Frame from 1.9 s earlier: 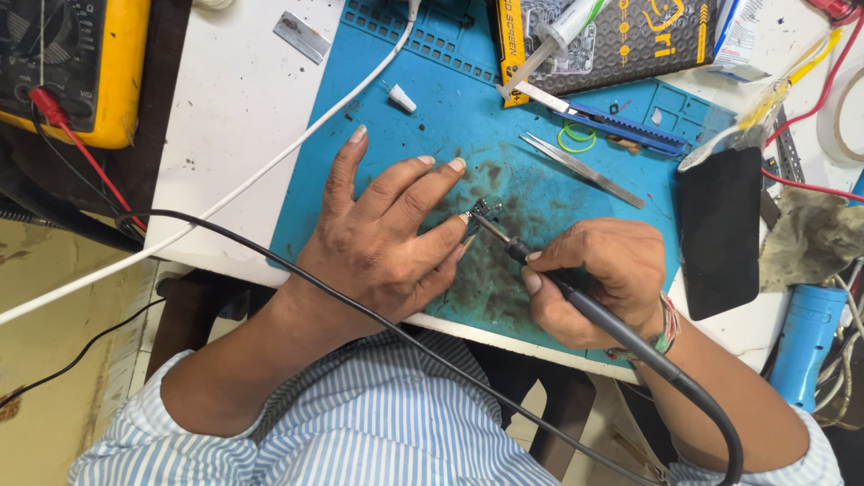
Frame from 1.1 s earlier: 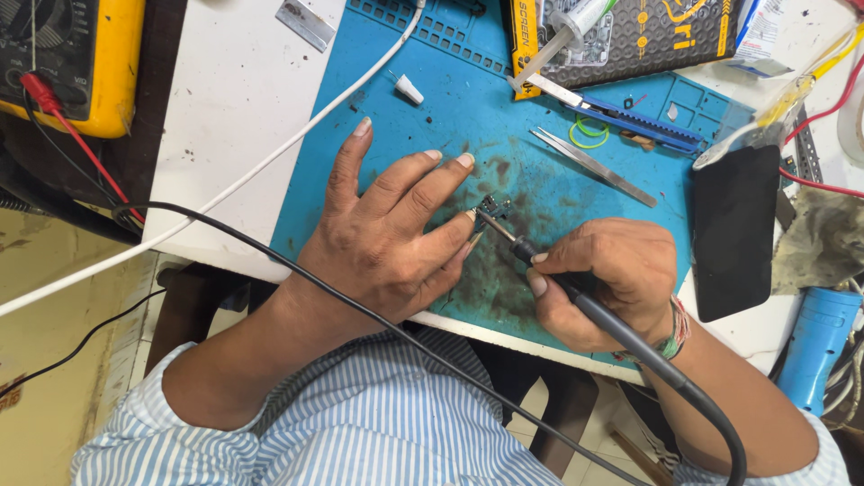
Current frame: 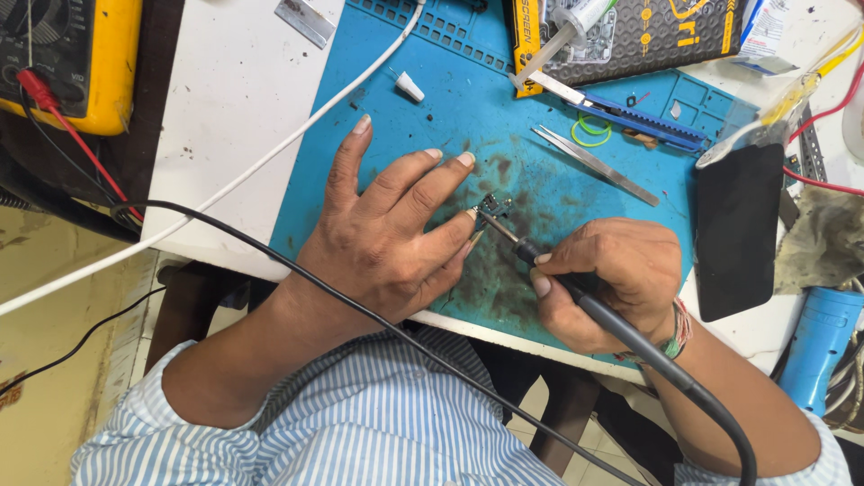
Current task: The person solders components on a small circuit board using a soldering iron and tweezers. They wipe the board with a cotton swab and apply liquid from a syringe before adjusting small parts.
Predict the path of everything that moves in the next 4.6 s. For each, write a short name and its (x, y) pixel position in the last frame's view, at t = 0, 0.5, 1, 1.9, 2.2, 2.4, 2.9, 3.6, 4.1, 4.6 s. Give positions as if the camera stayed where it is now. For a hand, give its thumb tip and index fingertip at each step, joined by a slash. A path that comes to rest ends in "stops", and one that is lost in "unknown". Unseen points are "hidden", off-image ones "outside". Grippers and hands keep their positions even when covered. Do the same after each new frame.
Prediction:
soldering iron with dark handle: (595, 309) (595, 310) (596, 309) (600, 272) (647, 335) (632, 389) (629, 374) (583, 348) (577, 348) (576, 343)
small circuit board: (486, 212) (486, 212) (485, 212) (478, 217) (489, 228) (490, 230) (518, 236) (488, 232) stops
left hand: (470, 248)/(462, 222) (469, 247)/(461, 222) (469, 246)/(461, 221) (456, 249)/(453, 221) (466, 260)/(462, 218) (478, 284)/(470, 231) (507, 250)/(523, 205) (491, 266)/(490, 247) stops
right hand: (547, 276)/(554, 266) (547, 278)/(554, 267) (549, 277)/(553, 266) (570, 228)/(581, 215) (608, 301)/(625, 267) (614, 358)/(621, 312) (626, 348)/(645, 314) (556, 315)/(573, 306) (545, 314)/(561, 305) (545, 309)/(561, 300)

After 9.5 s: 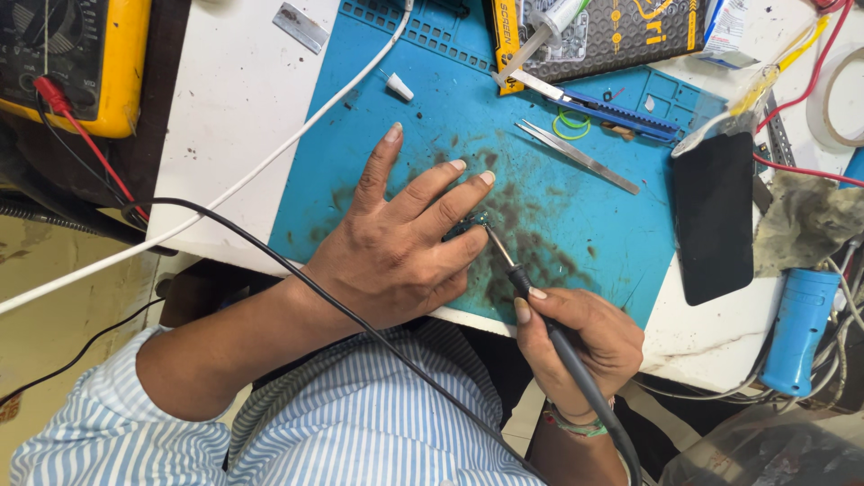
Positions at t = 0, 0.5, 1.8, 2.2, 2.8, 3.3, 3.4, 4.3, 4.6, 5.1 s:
soldering iron with dark handle: (555, 332) (556, 336) (448, 34) hidden hidden hidden hidden hidden hidden hidden
small circuit board: (470, 221) (470, 222) (457, 212) (458, 207) (460, 199) (456, 211) (465, 209) (510, 251) (512, 253) (512, 244)
left hand: (467, 258)/(467, 237) (466, 258)/(468, 237) (452, 241)/(440, 194) (449, 253)/(435, 215) (452, 230)/(442, 189) (447, 236)/(446, 195) (452, 235)/(452, 200) (496, 267)/(493, 237) (498, 254)/(492, 239) (495, 248)/(495, 231)
right hand: (525, 298)/(535, 289) (527, 301)/(537, 292) (392, 17)/outside outside outside (587, 226)/(601, 214) (585, 223)/(600, 208) (532, 246)/(536, 232) stops

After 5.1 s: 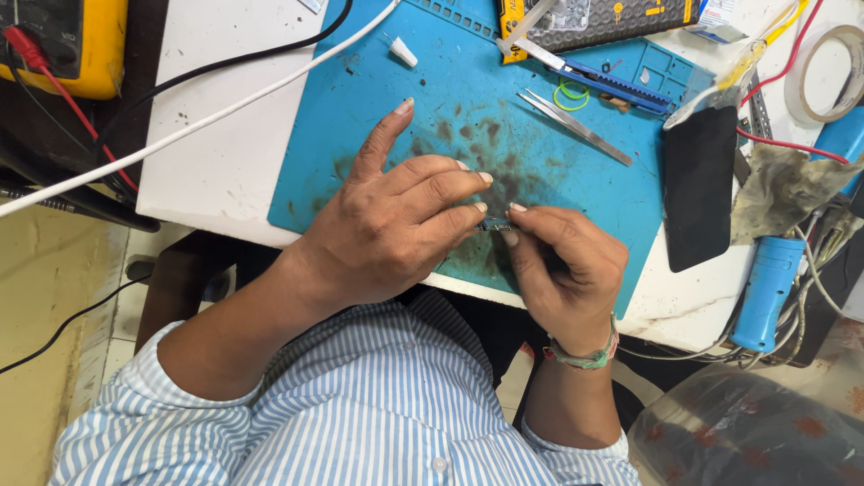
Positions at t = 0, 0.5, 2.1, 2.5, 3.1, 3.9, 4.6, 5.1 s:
small circuit board: (491, 224) (495, 224) (466, 215) (466, 202) stops
left hand: (475, 227)/(475, 211) (468, 221)/(483, 214) (464, 226)/(468, 207) (461, 213)/(466, 197) stops

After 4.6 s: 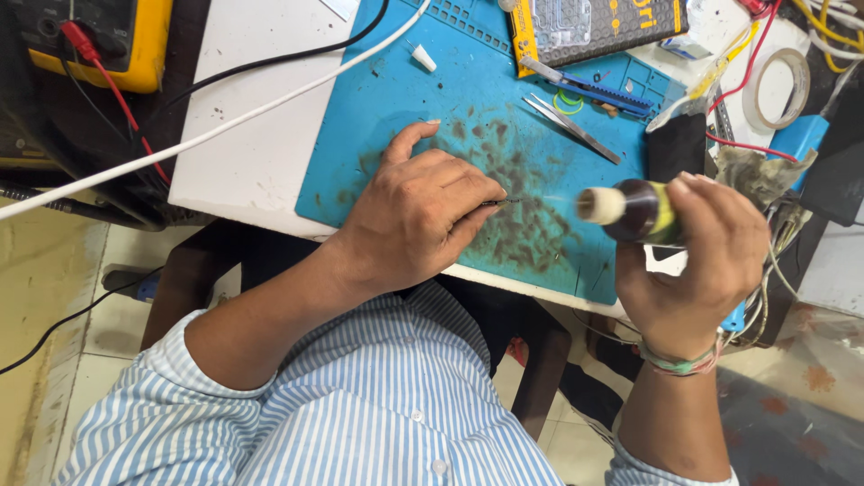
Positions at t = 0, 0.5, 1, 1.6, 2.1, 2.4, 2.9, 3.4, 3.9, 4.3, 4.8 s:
folded pink banknotes: hidden hidden hidden hidden (420, 313) (413, 285) (400, 280) (407, 290) (400, 290) (419, 292) (411, 296)

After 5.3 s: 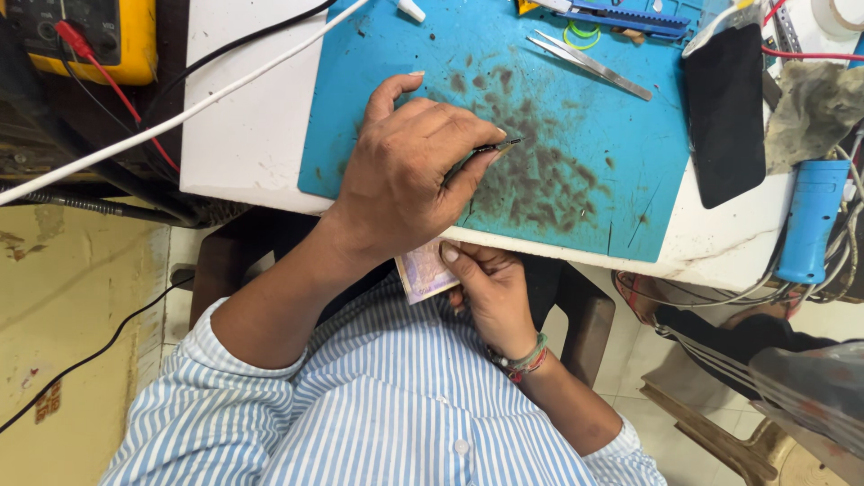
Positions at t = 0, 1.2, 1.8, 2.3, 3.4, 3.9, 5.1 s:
folded pink banknotes: (427, 270) (446, 269) (426, 253) hidden hidden hidden hidden
right hand: (453, 253)/(441, 247) (479, 250)/(475, 247) (451, 244)/(433, 244) (431, 239)/(412, 242) (444, 275)/(408, 238) (490, 271)/(466, 264) (567, 263)/(565, 247)

